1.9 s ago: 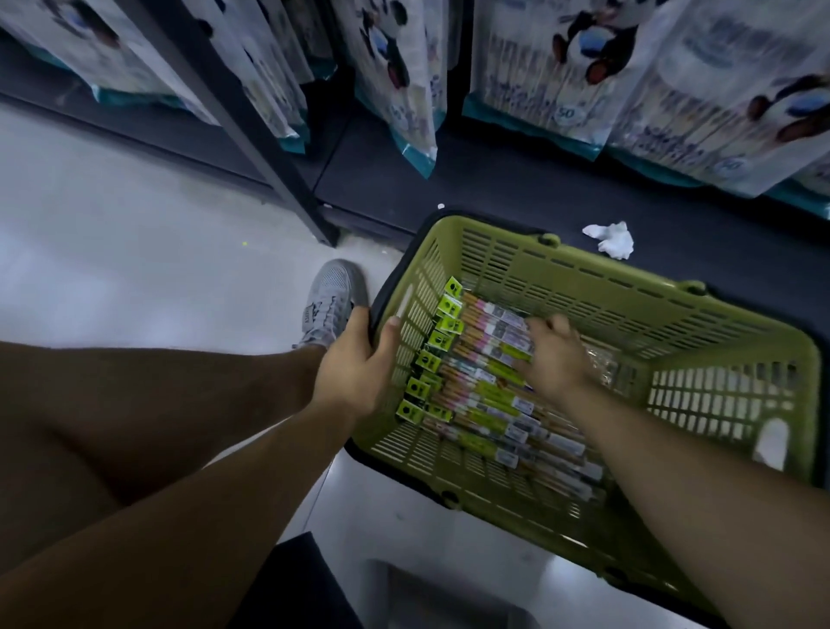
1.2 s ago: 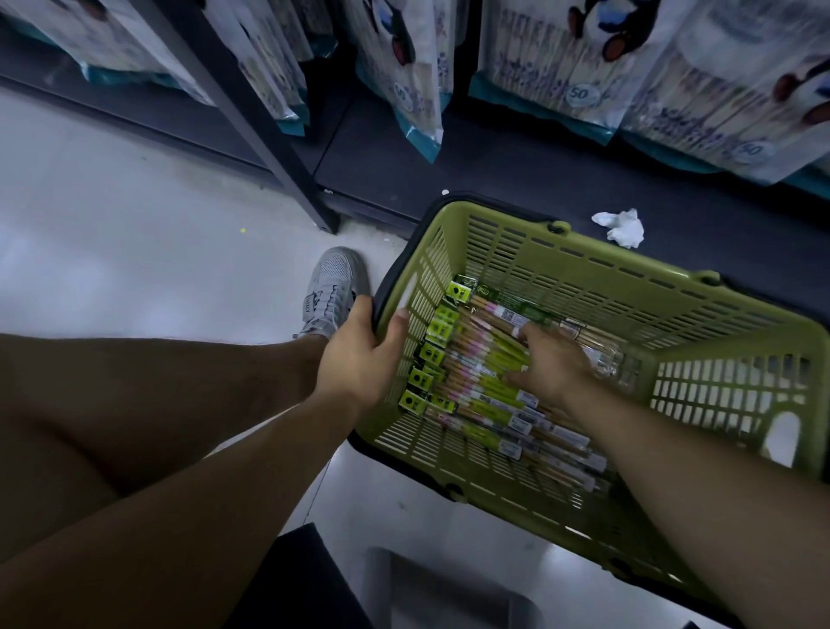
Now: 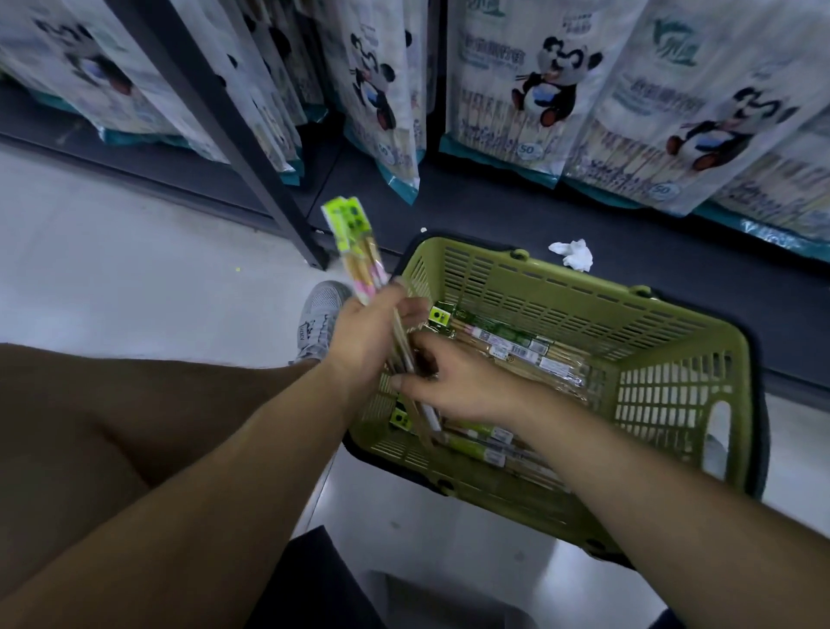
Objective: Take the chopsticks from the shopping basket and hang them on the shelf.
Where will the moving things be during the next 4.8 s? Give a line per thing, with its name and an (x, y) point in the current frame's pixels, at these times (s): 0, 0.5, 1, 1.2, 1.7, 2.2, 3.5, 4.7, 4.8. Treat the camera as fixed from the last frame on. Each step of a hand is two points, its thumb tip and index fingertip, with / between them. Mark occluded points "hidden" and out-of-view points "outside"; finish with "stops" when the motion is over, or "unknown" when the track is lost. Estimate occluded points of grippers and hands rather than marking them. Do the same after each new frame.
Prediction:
bunch of green-tagged chopstick packs: (386, 318) (360, 305) (362, 310) (363, 310) (365, 310) (366, 314) hidden hidden hidden
small bunch of green-tagged chopstick packs: hidden hidden (485, 395) (487, 397) (481, 411) (490, 409) hidden hidden hidden
left hand: (403, 286)/(407, 296) (379, 275)/(372, 291) (381, 273)/(373, 292) stops
right hand: (391, 379)/(397, 359) (514, 355)/(510, 345) (488, 396)/(490, 384) (493, 404)/(492, 376) (478, 420)/(482, 405) (487, 422)/(487, 414) unknown

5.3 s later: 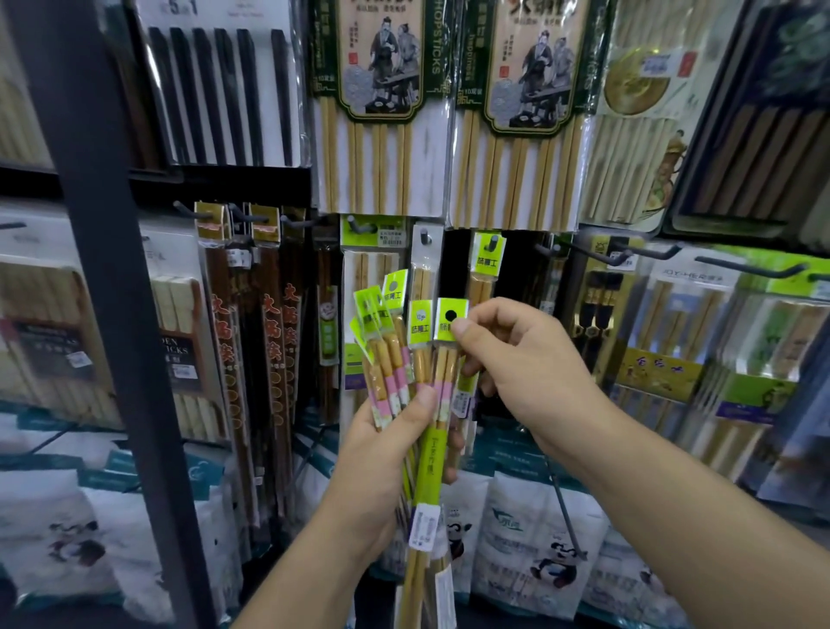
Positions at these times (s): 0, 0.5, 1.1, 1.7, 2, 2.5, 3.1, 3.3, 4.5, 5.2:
green-tagged chopstick pack: (432, 460) (472, 387) (472, 380) (483, 360) hidden hidden hidden hidden hidden hidden
green-tagged chopstick pack: hidden hidden hidden (425, 478) (435, 412) (472, 393) (473, 346) (473, 346) hidden hidden
green-tagged chopstick pack: hidden hidden hidden hidden hidden hidden (428, 472) (429, 467) (486, 393) (470, 346)
green-tagged chopstick pack: hidden hidden hidden hidden hidden hidden hidden hidden (413, 459) (431, 464)
left hand: (435, 392)/(445, 391) (432, 395)/(429, 394) (422, 398)/(416, 391) (457, 421)/(436, 400) (425, 386)/(426, 399) (413, 392)/(418, 412) (445, 401)/(444, 405) (436, 390)/(441, 393) (418, 396)/(417, 405) (450, 402)/(444, 391)
right hand: (453, 319)/(454, 337) (497, 242)/(487, 265) (508, 242)/(496, 275) (410, 347)/(429, 373) (483, 271)/(476, 313) (503, 256)/(508, 302) (409, 350)/(419, 366) (418, 344)/(427, 361) (500, 266)/(488, 304) (427, 347)/(431, 369)

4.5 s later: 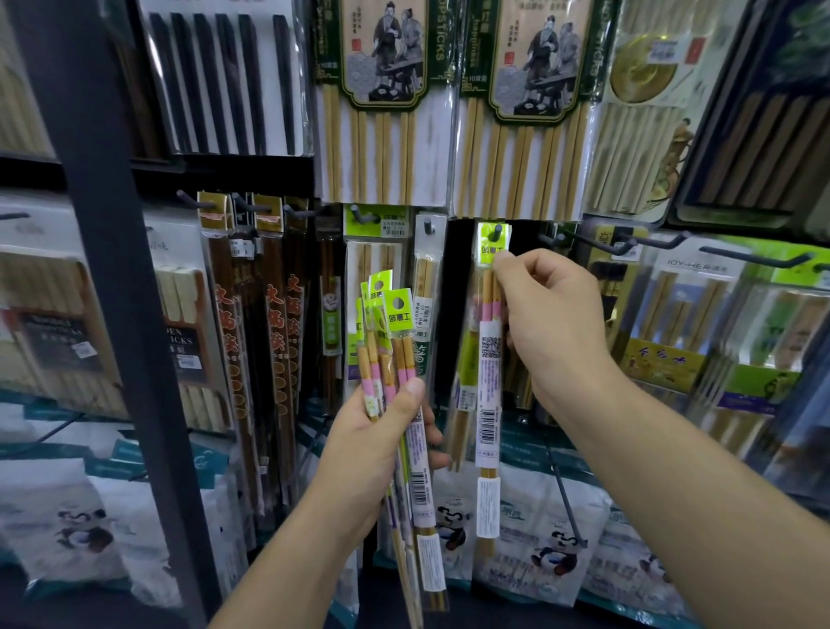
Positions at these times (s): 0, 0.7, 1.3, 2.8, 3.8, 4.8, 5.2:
green-tagged chopstick pack: (489, 383) (473, 335) hidden hidden hidden hidden hidden
green-tagged chopstick pack: (416, 447) (435, 451) (481, 385) hidden hidden hidden hidden
green-tagged chopstick pack: hidden hidden hidden (472, 387) (471, 351) hidden hidden
green-tagged chopstick pack: hidden hidden hidden hidden (416, 423) (480, 383) (484, 382)
left hand: (421, 385)/(420, 394) (453, 391)/(448, 380) (432, 387)/(418, 401) (407, 376)/(422, 389) (420, 387)/(444, 370) (413, 373)/(439, 381) (421, 388)/(439, 387)
right hand: (503, 255)/(492, 293) (431, 336)/(435, 358) (507, 246)/(494, 293) (497, 263)/(488, 290) (497, 272)/(498, 313) (505, 245)/(488, 287) (507, 246)/(495, 289)

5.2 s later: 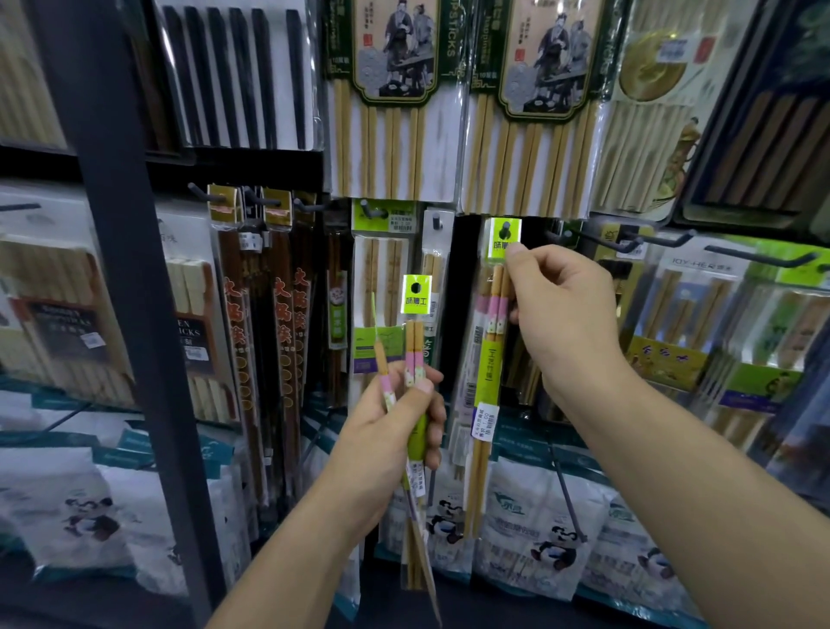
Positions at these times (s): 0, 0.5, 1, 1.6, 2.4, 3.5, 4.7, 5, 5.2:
bunch of green-tagged chopstick packs: (411, 438) (418, 448) (392, 439) (403, 447) (407, 447) (497, 383) (480, 335) (482, 340) (459, 340)
green-tagged chopstick pack: (489, 376) (488, 351) hidden hidden hidden hidden hidden hidden hidden
green-tagged chopstick pack: (415, 431) (441, 426) (477, 386) (502, 401) (502, 392) hidden hidden hidden hidden
left hand: (428, 381)/(445, 381) (464, 394)/(475, 379) (412, 358)/(423, 379) (445, 363)/(425, 392) (414, 382)/(417, 392) (496, 318)/(502, 313) (487, 269)/(492, 270) (484, 292)/(477, 282) (501, 346)/(462, 319)
right hand: (515, 243)/(502, 285) (457, 297)/(458, 331) (512, 242)/(495, 287) (513, 230)/(529, 297) (508, 246)/(525, 309) (519, 231)/(514, 287) (499, 279)/(477, 265) (504, 292)/(488, 275) (531, 322)/(516, 302)

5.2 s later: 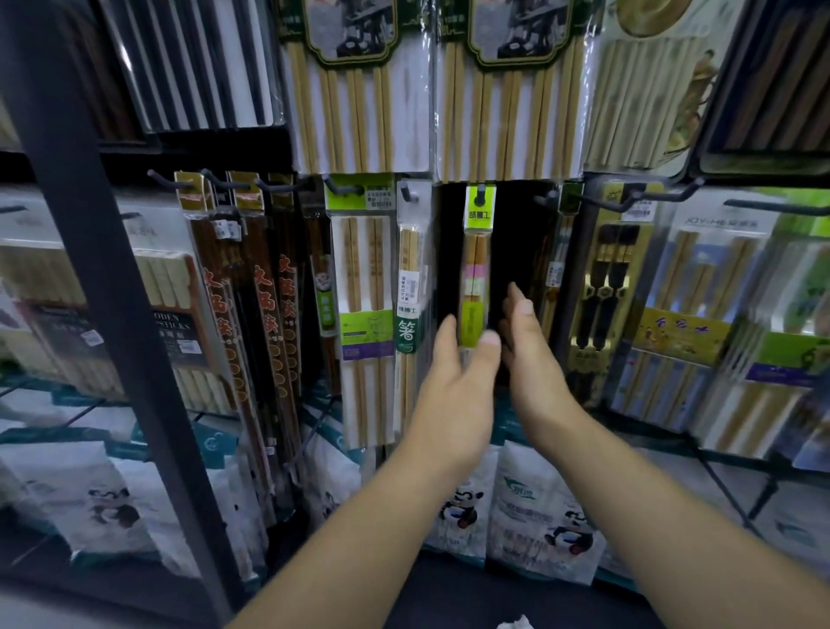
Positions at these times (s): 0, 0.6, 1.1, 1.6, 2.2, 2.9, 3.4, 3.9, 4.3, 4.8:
left hand: (487, 323)/(450, 297) outside outside outside outside outside outside outside outside outside
right hand: (523, 296)/(511, 276) outside outside outside outside outside outside outside outside outside

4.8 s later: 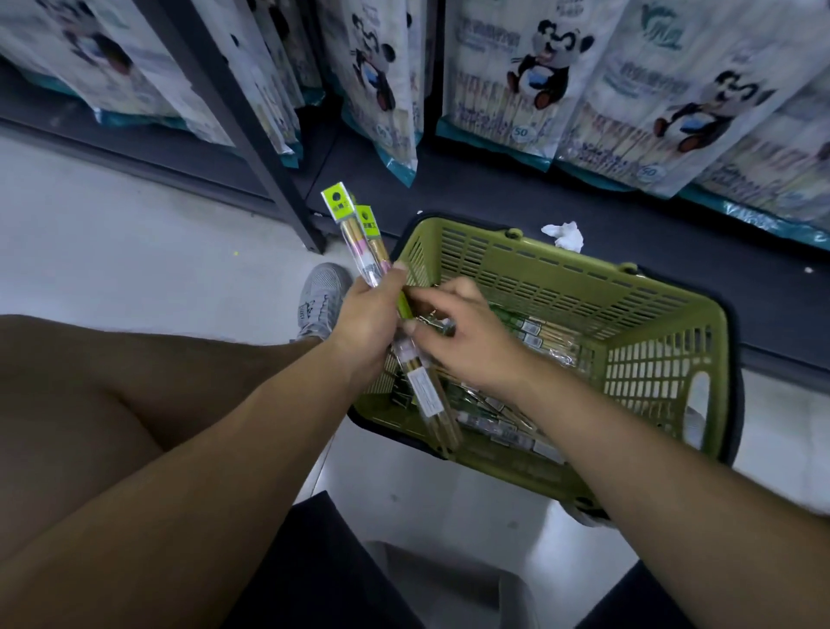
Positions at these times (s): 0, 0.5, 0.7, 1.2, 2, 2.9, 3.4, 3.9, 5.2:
second bunch of green-tagged chopstick packs: (396, 322) (369, 310) (374, 313) (408, 290) hidden hidden hidden hidden hidden
green-tagged chopstick pack: hidden (485, 431) (487, 430) (502, 326) hidden hidden hidden hidden hidden
left hand: (400, 267)/(404, 277) (377, 269)/(371, 276) (381, 270)/(375, 276) (425, 236)/(419, 245) unknown
right hand: (406, 322)/(403, 297) (486, 434)/(486, 433) (485, 435)/(488, 440) (490, 321)/(494, 315) unknown

